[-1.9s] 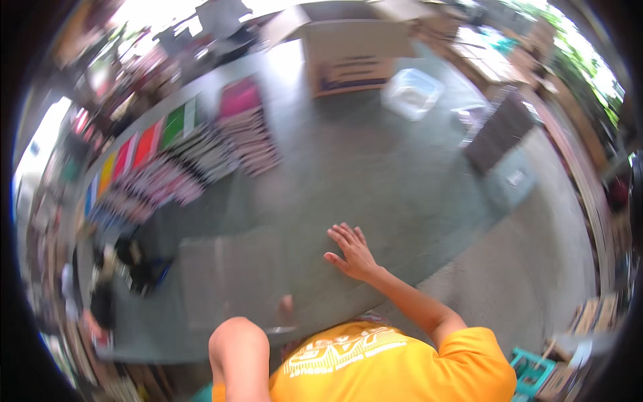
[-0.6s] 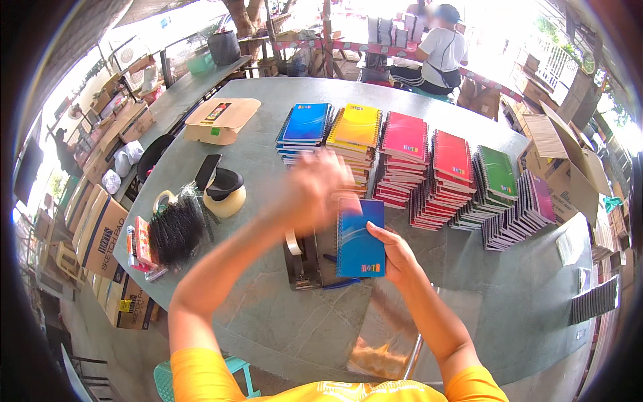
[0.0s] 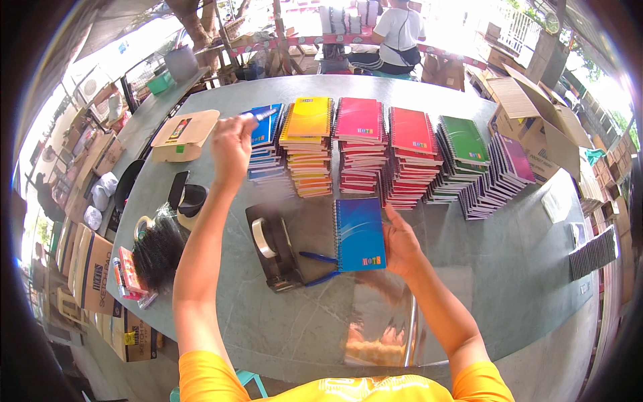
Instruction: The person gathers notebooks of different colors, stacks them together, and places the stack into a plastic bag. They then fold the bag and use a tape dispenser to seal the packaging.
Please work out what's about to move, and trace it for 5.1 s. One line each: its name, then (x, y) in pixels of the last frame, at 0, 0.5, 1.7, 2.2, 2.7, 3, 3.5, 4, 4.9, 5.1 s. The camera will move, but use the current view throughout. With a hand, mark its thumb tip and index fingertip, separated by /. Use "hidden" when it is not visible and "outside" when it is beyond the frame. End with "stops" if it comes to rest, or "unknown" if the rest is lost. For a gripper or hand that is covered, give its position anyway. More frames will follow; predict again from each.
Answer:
bundle of spiral notebooks with blue outer cover: (360, 234) (374, 240) (379, 265) (401, 231) (397, 234) (411, 228) (406, 246) (424, 243) (425, 250) (430, 250)
blue spiral notebook: (261, 117) (375, 239) hidden hidden hidden hidden hidden hidden hidden hidden
yellow spiral notebook: hidden hidden (352, 125) (398, 241) (397, 237) (420, 228) (413, 247) (428, 244) (434, 217) (422, 224)
red spiral notebook: (412, 131) (412, 131) (412, 131) (412, 131) (412, 131) (412, 131) (412, 131) (412, 131) (418, 136) (436, 197)
left hand: (262, 133)/(261, 128) (321, 143)/(316, 123) (307, 145)/(318, 137) (385, 247)/(387, 224) (390, 247)/(386, 228) (392, 230)/(396, 209) (397, 259)/(400, 238) (419, 219)/(402, 199) (419, 156)/(415, 142) (423, 223)/(429, 212)
right hand: (386, 204)/(356, 216) (385, 245)/(372, 230) (406, 241)/(383, 240) (405, 243)/(408, 221) (392, 241)/(395, 230) (427, 218)/(406, 215) (420, 231)/(400, 229) (437, 232)/(418, 231) (442, 232)/(426, 237) (453, 233)/(435, 232)

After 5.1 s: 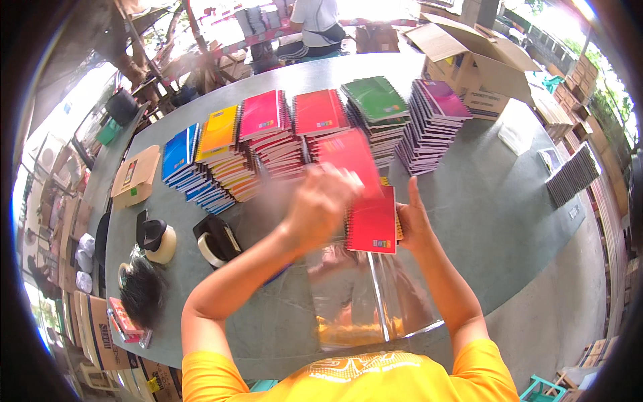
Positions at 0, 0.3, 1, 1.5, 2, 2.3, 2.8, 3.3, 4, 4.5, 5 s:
bundle of spiral notebooks with blue outer cover: (373, 218) (364, 221) (405, 226) (438, 223) (481, 225) (466, 236) (455, 266) (454, 282) (374, 283) (364, 282) (369, 288)
yellow spiral notebook: (355, 195) (339, 210) hidden hidden hidden hidden hidden hidden hidden hidden hidden
red spiral notebook: (350, 164) (371, 211) hidden hidden hidden hidden hidden hidden hidden hidden hidden
green spiral notebook: (376, 98) (376, 98) (386, 88) (446, 218) (495, 217) (479, 210) (469, 237) (470, 256) hidden hidden hidden
purple spiral notebook: (444, 98) (444, 98) (444, 98) (444, 98) (482, 228) (462, 237) (452, 265) (451, 281) hidden hidden hidden
purple spiral notebook: hidden hidden hidden hidden (452, 100) (452, 100) (437, 101) (501, 145) (338, 273) (343, 264) hidden
left hand: (347, 194)/(350, 181) (266, 129)/(263, 112) (361, 111)/(371, 104) (453, 138)/(451, 126) (467, 191)/(482, 190) (439, 114)/(444, 109) (434, 109)/(438, 101) (467, 150)/(477, 143) (366, 305)/(349, 268) (374, 311)/(345, 269) (363, 317)/(336, 276)
right hand: (392, 195)/(374, 198) (380, 212)/(366, 208) (412, 212)/(394, 212) (444, 223)/(429, 217) (497, 206)/(471, 205) (475, 222)/(455, 221) (461, 251)/(443, 254) (475, 250)/(448, 255) (405, 264)/(376, 268) (370, 309)/(372, 257) (368, 318)/(373, 263)

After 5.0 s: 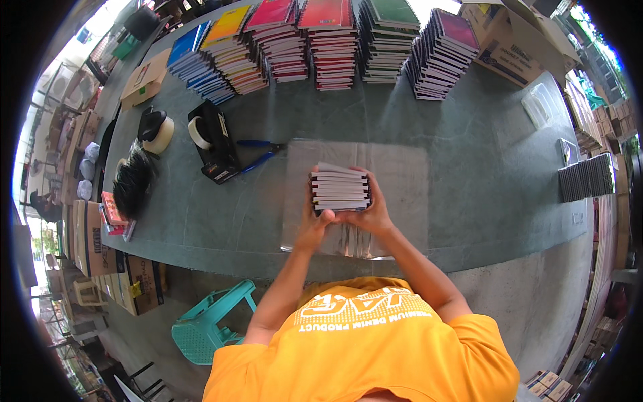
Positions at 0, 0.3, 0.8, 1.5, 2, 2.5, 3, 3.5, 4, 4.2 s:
bundle of spiral notebooks with blue outer cover: (340, 189) (357, 205) (378, 200) (374, 215) (374, 191) stops
clear plastic wrapper: (356, 199) (356, 199) (356, 199) (356, 199) (356, 199) (356, 199) (356, 199) (356, 199) (373, 199) (373, 199)
left hand: (326, 218)/(312, 175) (354, 241)/(341, 193) (368, 221)/(355, 184) (368, 230)/(360, 195) (382, 214)/(375, 196) (364, 195)/(349, 202) (404, 236)/(392, 223) (420, 238)/(411, 236) (408, 234)/(405, 233) (409, 233)/(405, 233)
right hand: (334, 224)/(352, 168) (348, 231)/(370, 181) (374, 229)/(393, 179) (364, 231)/(385, 191) (367, 201)/(389, 204) (366, 201)/(390, 205) (440, 180)/(424, 198) (427, 231)/(433, 226) (498, 293)/(477, 297) (536, 369)/(533, 378)

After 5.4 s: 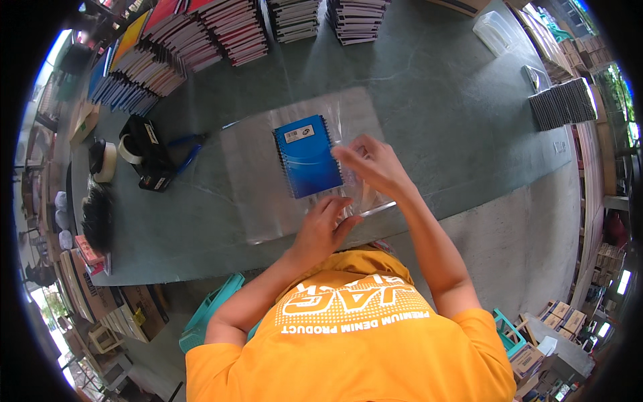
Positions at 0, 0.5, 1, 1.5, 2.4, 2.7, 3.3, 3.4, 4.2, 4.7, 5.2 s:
clear plastic wrapper: (304, 166) (291, 166) (295, 169) (291, 172) (308, 166) (308, 165) (308, 168) (311, 163) (317, 158) (309, 161) (309, 164)
left hand: (345, 208)/(340, 197) (295, 123)/(290, 109) (285, 122)/(283, 117) (249, 145)/(248, 134) (307, 180)/(300, 182) (314, 189)/(305, 189) (319, 189)/(309, 190) (322, 185)/(310, 186) (147, 173)/(153, 175) (264, 160)/(258, 161) (299, 165)/(280, 163)
right hand: (347, 153)/(354, 162) (302, 186)/(311, 177) (311, 190)/(305, 174) (313, 192)/(302, 165) (313, 198)/(297, 145) (325, 188)/(293, 153) (314, 127)/(288, 118) (327, 166)/(300, 159) (327, 170)/(321, 154) (321, 178)/(317, 119) (324, 164)/(342, 128)

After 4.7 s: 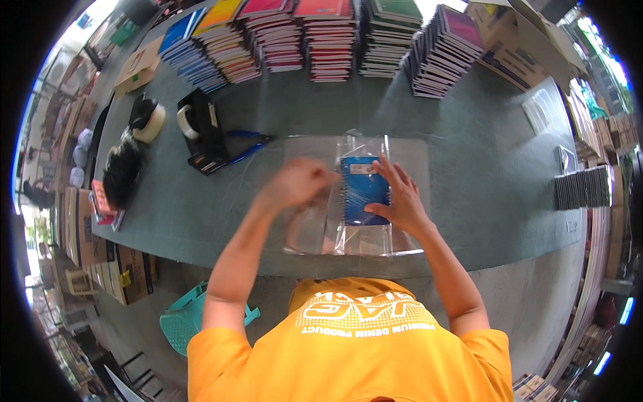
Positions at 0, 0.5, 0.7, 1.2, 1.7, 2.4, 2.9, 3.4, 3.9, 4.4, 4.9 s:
bundle of spiral notebooks with blue outer cover: (365, 190) (362, 191) (375, 179) (378, 197) (380, 196) (383, 194) (376, 196) (381, 196) (379, 197) stops
clear plastic wrapper: (363, 193) (362, 195) (376, 177) (378, 197) (380, 199) (382, 198) (373, 201) (380, 198) (379, 195) (376, 204) (370, 201)
left hand: (325, 179)/(317, 177) (354, 194)/(335, 185) (360, 198)/(345, 174) (344, 218)/(360, 203) (369, 228)/(378, 214) (350, 214)/(368, 191) (360, 190)/(360, 188) (351, 220)/(355, 203) (364, 196)/(369, 180) (350, 222)/(363, 208) (198, 143)/(195, 147)
right hand: (368, 210)/(382, 158) (376, 200)/(397, 171) (383, 203)/(403, 164) (375, 178)/(370, 159) (422, 212)/(431, 198) (392, 231)/(419, 215) (379, 230)/(372, 212) (376, 221)/(376, 212) (381, 197)/(386, 173) (386, 231)/(377, 213) (392, 217)/(382, 210)

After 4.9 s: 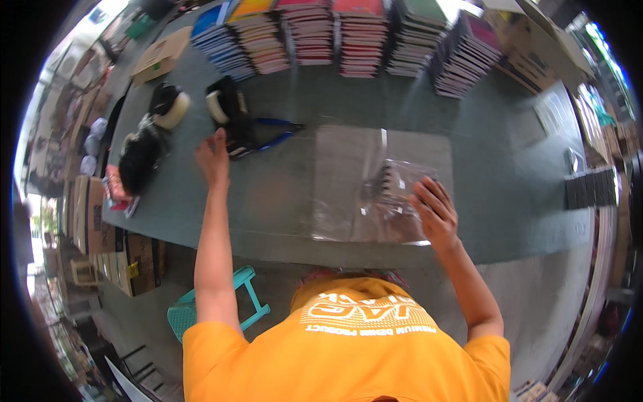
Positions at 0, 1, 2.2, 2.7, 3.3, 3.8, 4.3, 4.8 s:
bundle of spiral notebooks with blue outer cover: (408, 184) (411, 186) (399, 175) (411, 176) (425, 174) (414, 171) (401, 170) (406, 177)
clear plastic wrapper: (405, 187) (412, 190) (387, 177) (411, 177) (425, 178) (413, 175) (400, 175) (405, 183)
left hand: (230, 127)/(225, 133) (397, 184)/(391, 201) (394, 213)/(391, 188) (405, 154)/(396, 151) (392, 175)/(400, 153) (393, 197)/(394, 183) (384, 186)/(402, 182) (392, 179)/(399, 175)
right hand: (421, 205)/(413, 197) (414, 215)/(406, 198) (420, 193)/(419, 141) (414, 167)/(406, 152) (462, 287)/(456, 274) (449, 181)/(451, 176) (408, 200)/(403, 179) (405, 204)/(403, 182)

